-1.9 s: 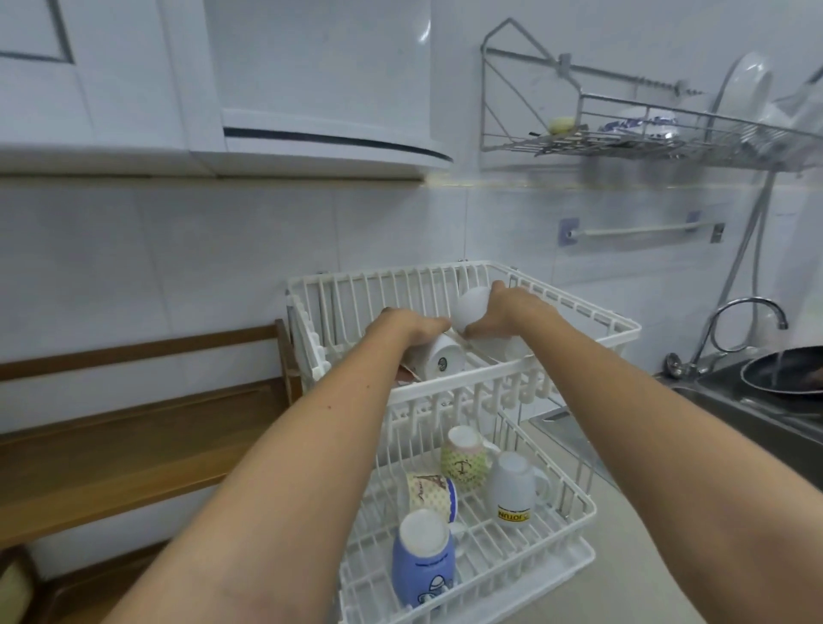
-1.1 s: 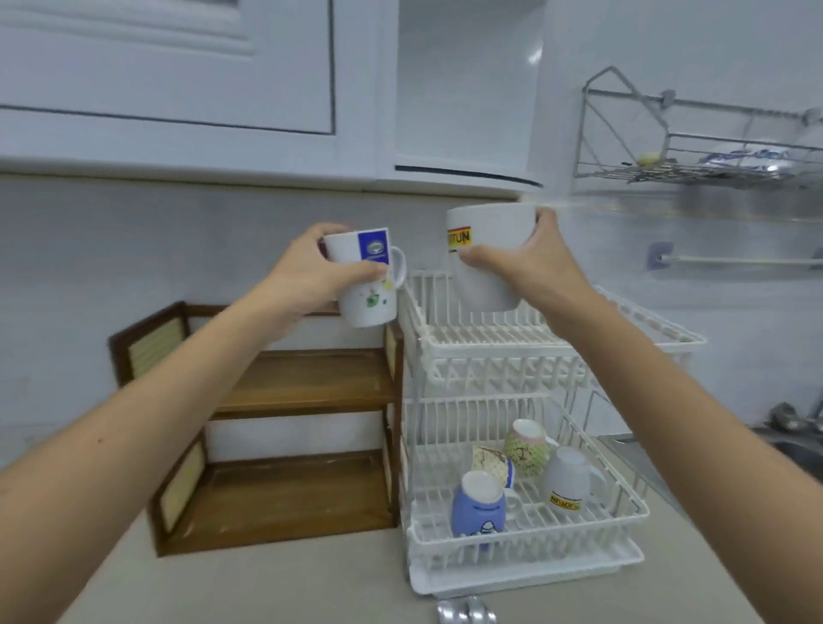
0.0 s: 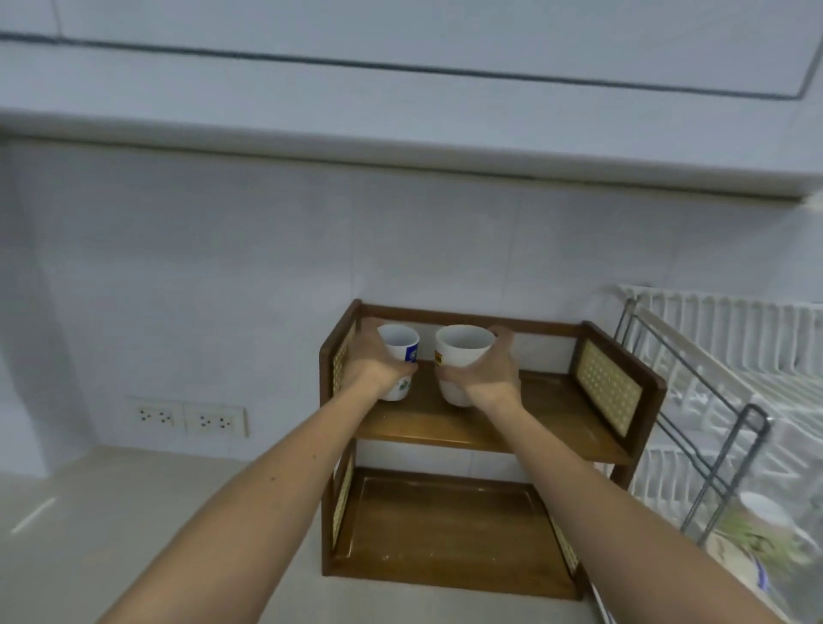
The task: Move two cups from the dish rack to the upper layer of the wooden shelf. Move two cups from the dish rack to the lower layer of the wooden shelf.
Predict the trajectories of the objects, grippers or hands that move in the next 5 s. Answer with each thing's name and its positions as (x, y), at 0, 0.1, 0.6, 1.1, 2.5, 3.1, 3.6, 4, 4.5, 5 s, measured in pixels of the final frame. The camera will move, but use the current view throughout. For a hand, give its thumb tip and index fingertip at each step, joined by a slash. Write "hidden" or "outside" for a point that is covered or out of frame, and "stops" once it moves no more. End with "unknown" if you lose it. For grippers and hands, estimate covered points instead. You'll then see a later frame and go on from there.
blue cartoon face mug: outside outside outside outside outside outside (418, 560) (390, 514) (387, 508) (381, 507)
small white Jotun mug: outside outside outside outside outside outside outside (469, 519) (461, 507) (461, 511)
left hand: (418, 365)/(387, 329) (418, 368)/(388, 330) (417, 373)/(382, 326) (618, 606)/(637, 558) (723, 583)/(774, 578) outside (448, 593)/(414, 549) (419, 542)/(370, 511) (413, 534)/(359, 508) (404, 581)/(377, 545)
right hand: (433, 366)/(488, 329) (433, 369)/(487, 332) (452, 385)/(502, 347) outside/(699, 585) outside/(811, 552) outside outside/(591, 583) (445, 542)/(483, 498) (436, 526)/(476, 498) (473, 571)/(501, 540)

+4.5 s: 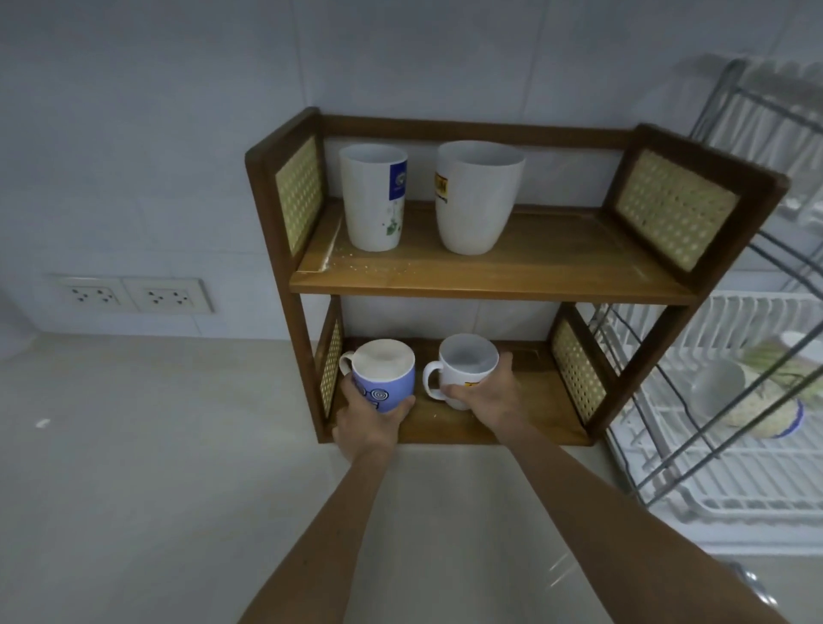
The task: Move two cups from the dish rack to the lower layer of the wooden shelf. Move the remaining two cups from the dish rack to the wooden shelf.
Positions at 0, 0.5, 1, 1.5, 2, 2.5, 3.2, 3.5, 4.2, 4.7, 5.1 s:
cream Eiffel Tower mug: (750, 400) (750, 400) (750, 400) (750, 400) (773, 407) outside (635, 445) (524, 401) (511, 379) (551, 371) (577, 377)
green checked anchor mug: (791, 364) (791, 364) (791, 364) (791, 364) (807, 365) outside outside (667, 217) (594, 205) stops
left hand: (415, 398)/(352, 377) (407, 444)/(374, 412) (772, 536)/(814, 532) (734, 413)/(769, 363) (781, 442)/(765, 369) outside (688, 471)/(631, 343) (562, 414)/(527, 330) (537, 392)/(515, 324) (572, 385)/(552, 326) (598, 395)/(587, 340)
right hand: (440, 389)/(483, 358) (482, 429)/(511, 398) outside (821, 381)/(784, 348) (798, 379)/(745, 350) outside outside (610, 234)/(707, 173) (554, 218)/(627, 184) (569, 521)/(576, 484) (550, 560)/(569, 504)

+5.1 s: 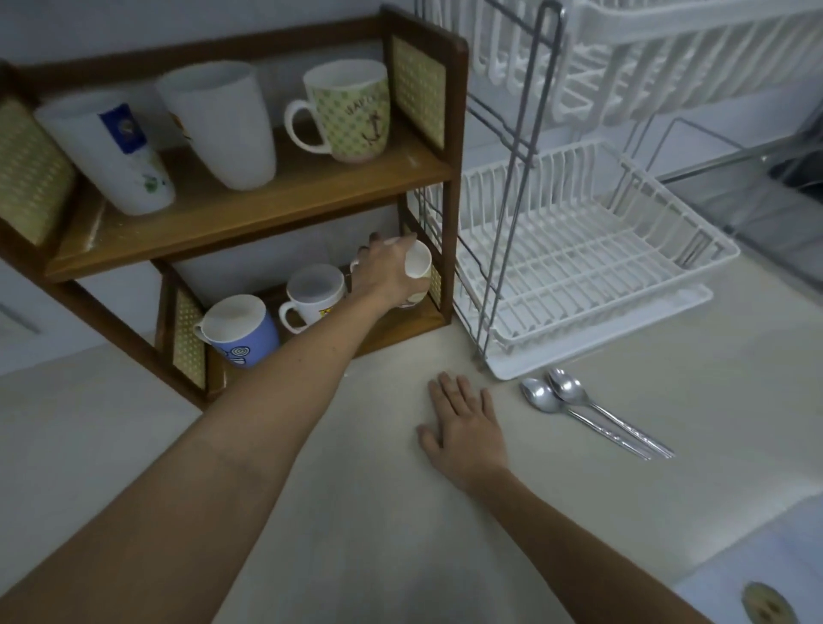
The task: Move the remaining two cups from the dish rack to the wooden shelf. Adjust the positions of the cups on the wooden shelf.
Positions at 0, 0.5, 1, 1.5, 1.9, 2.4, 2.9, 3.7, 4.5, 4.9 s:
tall white mug with blue label: (113, 153) (113, 153) (113, 153) (113, 153) (119, 165) (112, 170) (102, 177) (99, 178) (107, 171) (72, 132)
cream Eiffel Tower mug: (411, 272) (407, 279) (398, 277) (383, 280) stops
left hand: (428, 280)/(412, 236) (424, 288)/(409, 250) (402, 300)/(391, 256) (94, 116)/(95, 70) (121, 96)/(83, 116) (102, 116)/(94, 87) (108, 98)/(43, 109) (114, 118)/(77, 82) (135, 101)/(104, 52) (251, 94)/(200, 46)
right hand: (421, 423)/(433, 376) (422, 423)/(435, 376) (420, 422)/(431, 376) (264, 157)/(262, 135) (153, 105)/(210, 67) (200, 121)/(184, 58) (206, 122)/(179, 60) (225, 133)/(163, 68) (192, 101)/(169, 36) (325, 106)/(308, 52)

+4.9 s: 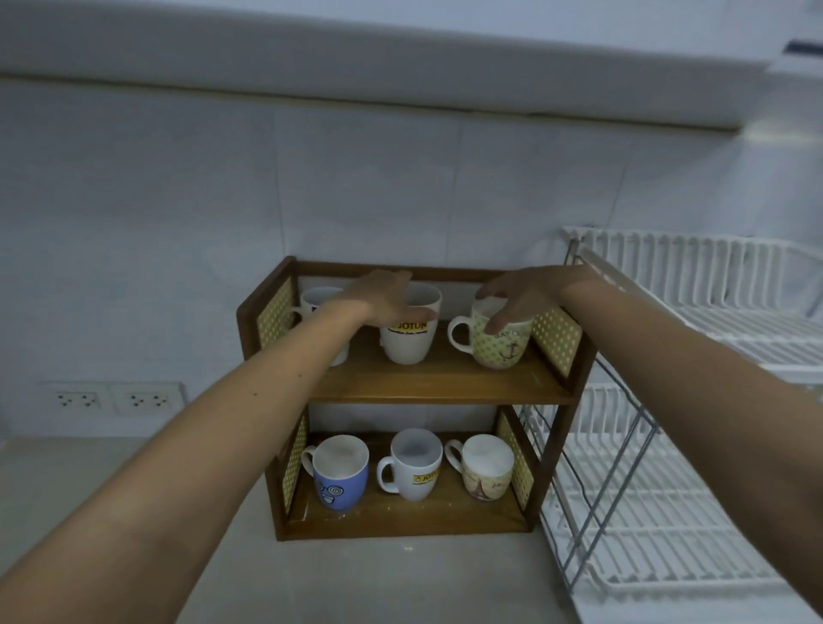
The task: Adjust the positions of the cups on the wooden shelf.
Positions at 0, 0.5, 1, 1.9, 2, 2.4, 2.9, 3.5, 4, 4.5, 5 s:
tall white mug with blue label: (321, 309) (321, 309) (327, 334) (325, 325) stops
blue cartoon face mug: (339, 472) (339, 472) (339, 472) (339, 472) (339, 472) (346, 476) (344, 459) (336, 444) (336, 444) (336, 444) (345, 461)
left hand: (438, 313)/(410, 273) (438, 313)/(412, 278) (349, 323)/(342, 280) (340, 460)/(355, 434) (336, 478)/(346, 436) (342, 494)/(355, 433) (351, 474)/(343, 420) (424, 456)/(399, 420) (428, 458)/(407, 416) (432, 460)/(411, 413) (351, 473)/(352, 414)
right hand: (484, 330)/(477, 289) (486, 330)/(480, 290) (398, 309)/(411, 266) (407, 457)/(409, 459) (404, 463)/(402, 444) (413, 483)/(388, 427) (397, 471)/(389, 428) (457, 464)/(477, 424) (479, 473)/(464, 430) (481, 474)/(465, 429) (402, 466)/(407, 416)

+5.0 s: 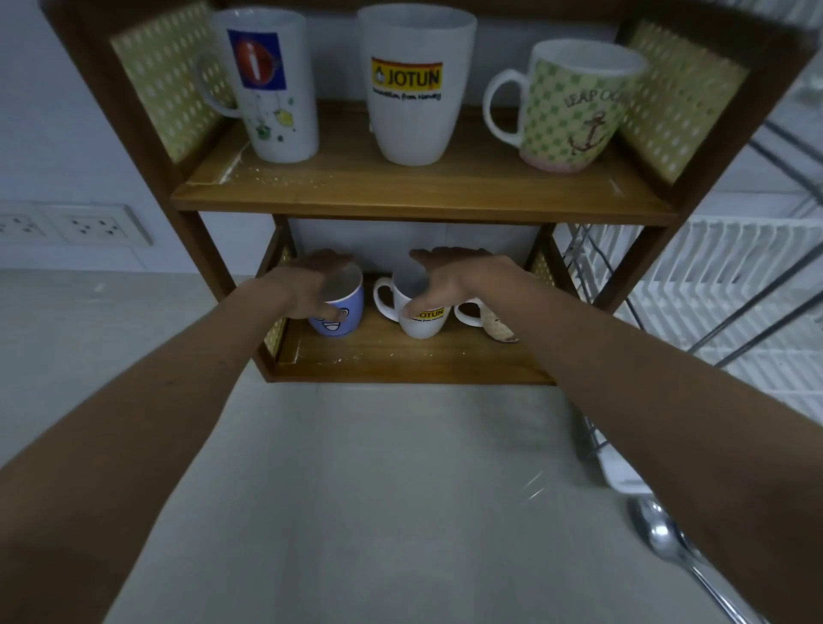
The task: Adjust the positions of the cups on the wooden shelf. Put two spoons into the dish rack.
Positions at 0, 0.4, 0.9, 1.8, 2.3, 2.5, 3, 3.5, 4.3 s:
metal spoon: (682, 557) (682, 557) (682, 557) (682, 557) (637, 550) (636, 563) (694, 576) (698, 340) (644, 351)
metal spoon: (717, 555) (717, 555) (717, 555) (717, 555) (712, 566) (708, 570) (768, 533) (765, 345) (674, 341)
left hand: (346, 316)/(345, 249) (344, 314)/(343, 252) (366, 325)/(358, 261) outside/(745, 582) outside/(662, 597) outside/(661, 609) (787, 623)/outside (781, 376)/(777, 371) (678, 367)/(681, 364)
right hand: (406, 310)/(415, 251) (418, 317)/(415, 258) (419, 325)/(428, 255) (793, 595)/(777, 568) (770, 613)/(762, 599) (774, 623)/(762, 615) outside (802, 368)/outside (695, 349)/(702, 352)

